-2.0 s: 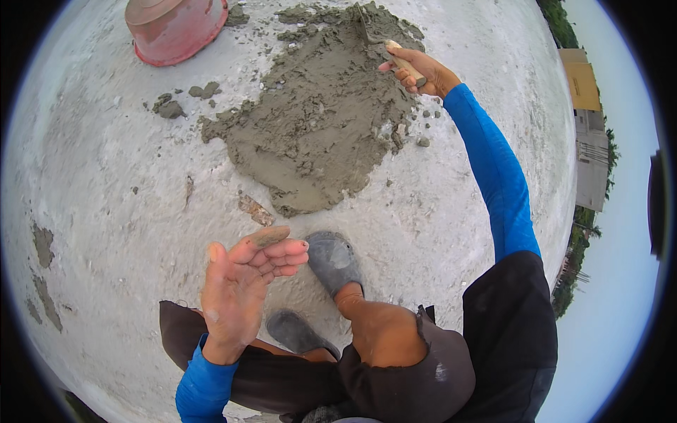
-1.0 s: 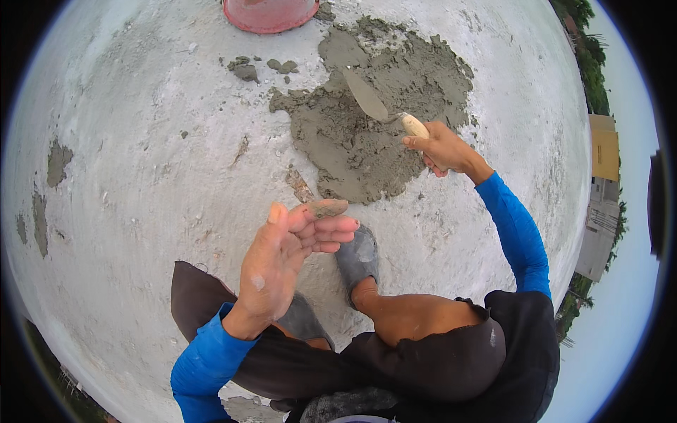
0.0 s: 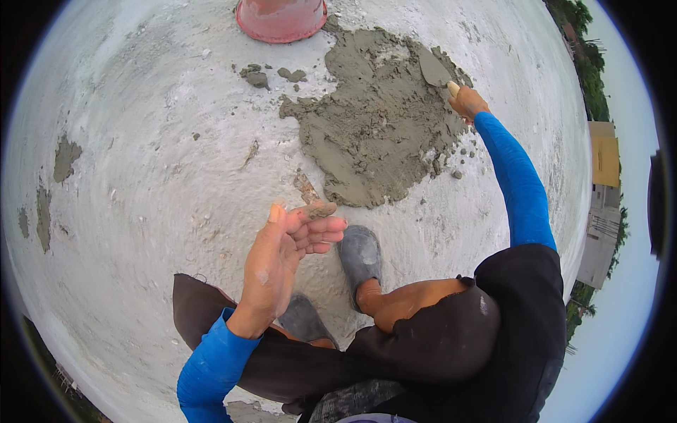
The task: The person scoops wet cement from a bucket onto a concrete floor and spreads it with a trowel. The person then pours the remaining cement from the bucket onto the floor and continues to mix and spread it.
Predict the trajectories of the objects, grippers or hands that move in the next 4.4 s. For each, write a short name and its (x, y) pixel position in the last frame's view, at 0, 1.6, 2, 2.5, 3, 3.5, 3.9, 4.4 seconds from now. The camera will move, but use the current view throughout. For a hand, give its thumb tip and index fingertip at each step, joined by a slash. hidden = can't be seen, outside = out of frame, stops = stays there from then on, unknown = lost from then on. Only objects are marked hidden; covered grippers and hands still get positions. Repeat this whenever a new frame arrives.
pointed trowel with wooden handle: (442, 80) (381, 83) (368, 120) (320, 79) (374, 131) (336, 176) (382, 166) (420, 213)
left hand: (268, 201)/(331, 207) (288, 188)/(342, 197) (291, 192)/(352, 205) (229, 239)/(329, 230) (158, 327)/(250, 287) (128, 391)/(134, 331) (116, 388)/(108, 320) (350, 331)/(329, 311)
right hand: (448, 100)/(459, 105) (411, 92)/(417, 90) (408, 127)/(411, 121) (363, 80)/(366, 74) (405, 157)/(412, 155) (372, 204)/(378, 195) (410, 200)/(419, 189) (433, 251)/(442, 242)

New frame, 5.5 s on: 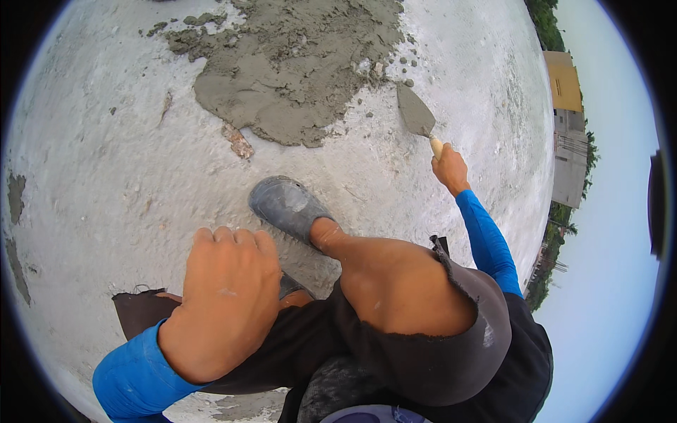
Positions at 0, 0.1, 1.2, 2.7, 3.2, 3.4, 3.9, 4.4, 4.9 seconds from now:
pointed trowel with wooden handle: (426, 128) (425, 126) (390, 100) (394, 73) (345, 74) (310, 105) (305, 97) (349, 57) (346, 28)
left hand: (267, 281)/(252, 258) (272, 282)/(257, 259) (276, 274)/(263, 249) (263, 279)/(252, 243) (273, 270)/(263, 234) (279, 258)/(269, 220) (265, 268)/(252, 227) (257, 276)/(241, 238) (254, 275)/(236, 238)
right hand: (432, 156)/(442, 152) (428, 154)/(437, 150) (401, 137)/(407, 138) (411, 101)/(419, 97) (362, 106)/(368, 111) (344, 130)/(354, 131) (348, 117)/(352, 110) (363, 90)/(370, 96) (369, 53)/(376, 48)

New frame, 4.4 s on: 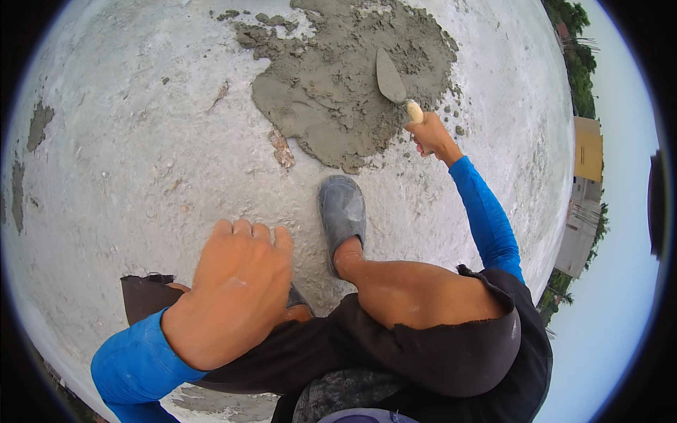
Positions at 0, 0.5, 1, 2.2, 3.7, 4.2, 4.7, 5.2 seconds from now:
pointed trowel with wooden handle: (401, 96) (403, 67) (388, 48) (419, 98) (443, 38) (364, 59) (448, 54) (461, 64)
left hand: (282, 282)/(274, 243) (278, 280)/(269, 241) (265, 271)/(255, 238) (272, 258)/(269, 219) (261, 255)/(255, 216) (290, 256)/(289, 214) (262, 258)/(255, 218) (243, 248)/(235, 213)
right hand: (407, 130)/(412, 137) (419, 96)/(426, 93) (405, 76)/(413, 72) (428, 130)/(431, 136) (439, 44)/(437, 54) (385, 89)/(392, 94) (454, 72)/(456, 77) (463, 80)/(466, 85)

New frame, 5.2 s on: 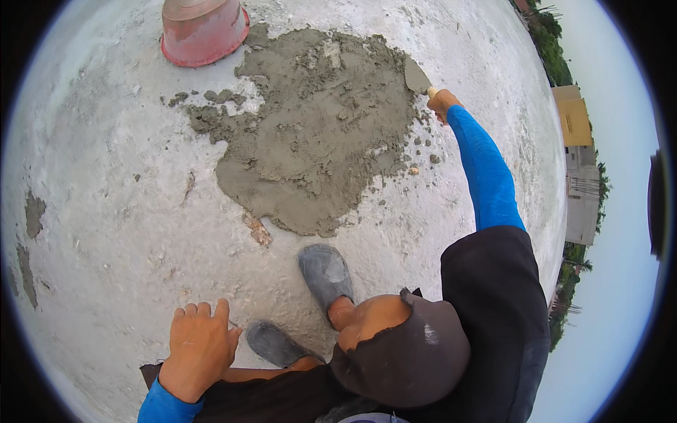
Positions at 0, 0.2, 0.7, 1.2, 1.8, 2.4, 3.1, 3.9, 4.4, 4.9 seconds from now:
pointed trowel with wooden handle: (424, 86) (428, 81) (370, 87) (361, 103) (373, 118) (341, 104) (293, 162) (284, 115) (278, 114) (272, 173)
left hand: (238, 333)/(224, 304) (244, 337)/(231, 309) (257, 333)/(247, 300) (250, 341)/(238, 309) (249, 353)/(234, 325) (254, 366)/(238, 339) (258, 366)/(240, 339) (254, 362)/(235, 337) (254, 357)/(234, 334) (262, 360)/(244, 335)
right hand: (430, 103)/(434, 108) (427, 101)/(433, 107) (381, 117)/(389, 119) (380, 132)/(388, 133) (394, 138)/(401, 137) (369, 135)/(377, 136) (322, 180)/(330, 180) (325, 121)/(328, 109) (312, 127)/(318, 115) (310, 180)/(316, 172)

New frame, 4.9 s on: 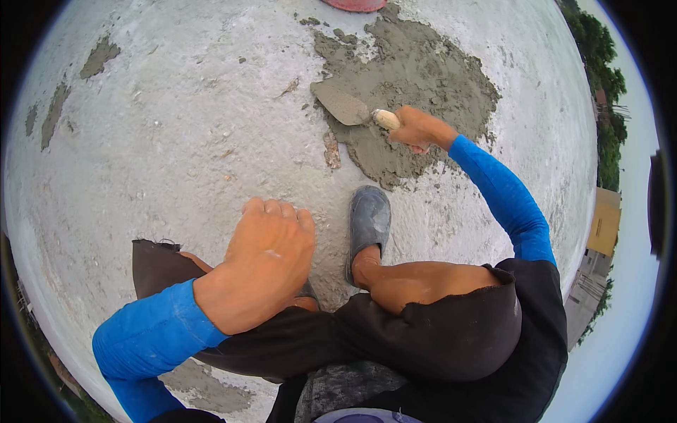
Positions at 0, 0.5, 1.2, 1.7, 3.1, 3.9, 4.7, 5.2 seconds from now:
pointed trowel with wooden handle: (364, 114) (375, 100) (378, 101) (391, 105) (446, 209) (394, 188) (436, 228) (397, 228)
left hand: (297, 255)/(293, 220) (286, 255)/(279, 224) (290, 260)/(286, 224) (283, 253)/(276, 222) (306, 274)/(307, 233) (310, 268)/(311, 226) (295, 272)/(298, 237) (297, 272)/(301, 236)
right hand: (394, 133)/(400, 131) (404, 115)/(411, 116) (414, 122)/(418, 122) (424, 120)/(431, 121) (466, 226)/(470, 221) (423, 209)/(426, 202) (460, 251)/(464, 245) (427, 247)/(431, 238)

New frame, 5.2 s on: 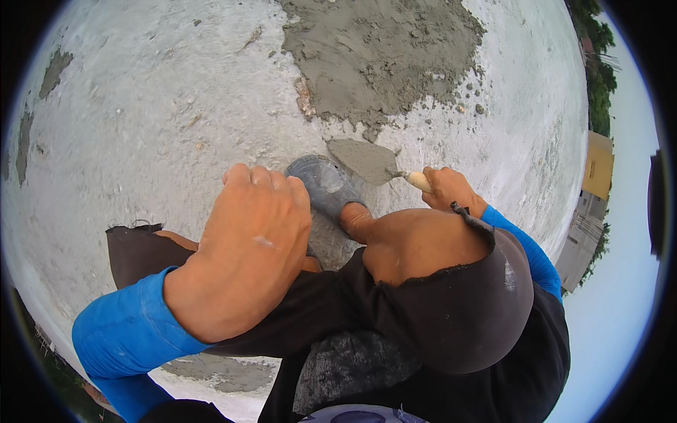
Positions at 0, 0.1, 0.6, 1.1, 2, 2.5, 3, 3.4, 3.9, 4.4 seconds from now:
pointed trowel with wooden handle: (390, 170) (387, 140) (387, 142) (413, 165) (358, 137) (404, 154) (453, 163) (433, 183) (431, 180) (448, 148)
left hand: (285, 235)/(283, 193) (287, 236)/(283, 191) (273, 237)/(264, 201) (270, 249)/(265, 209) (273, 250)/(269, 210) (275, 246)/(273, 203) (271, 257)/(271, 211) (276, 256)/(279, 217) (281, 249)/(282, 209) (289, 245)/(273, 206)
right hand: (426, 188)/(429, 178) (423, 167)/(427, 157) (421, 168)/(427, 159) (434, 195)/(442, 188) (390, 165)/(397, 155) (418, 190)/(425, 182) (452, 192)/(462, 190) (449, 209)/(458, 207) (438, 200)/(449, 194) (450, 176)/(460, 174)

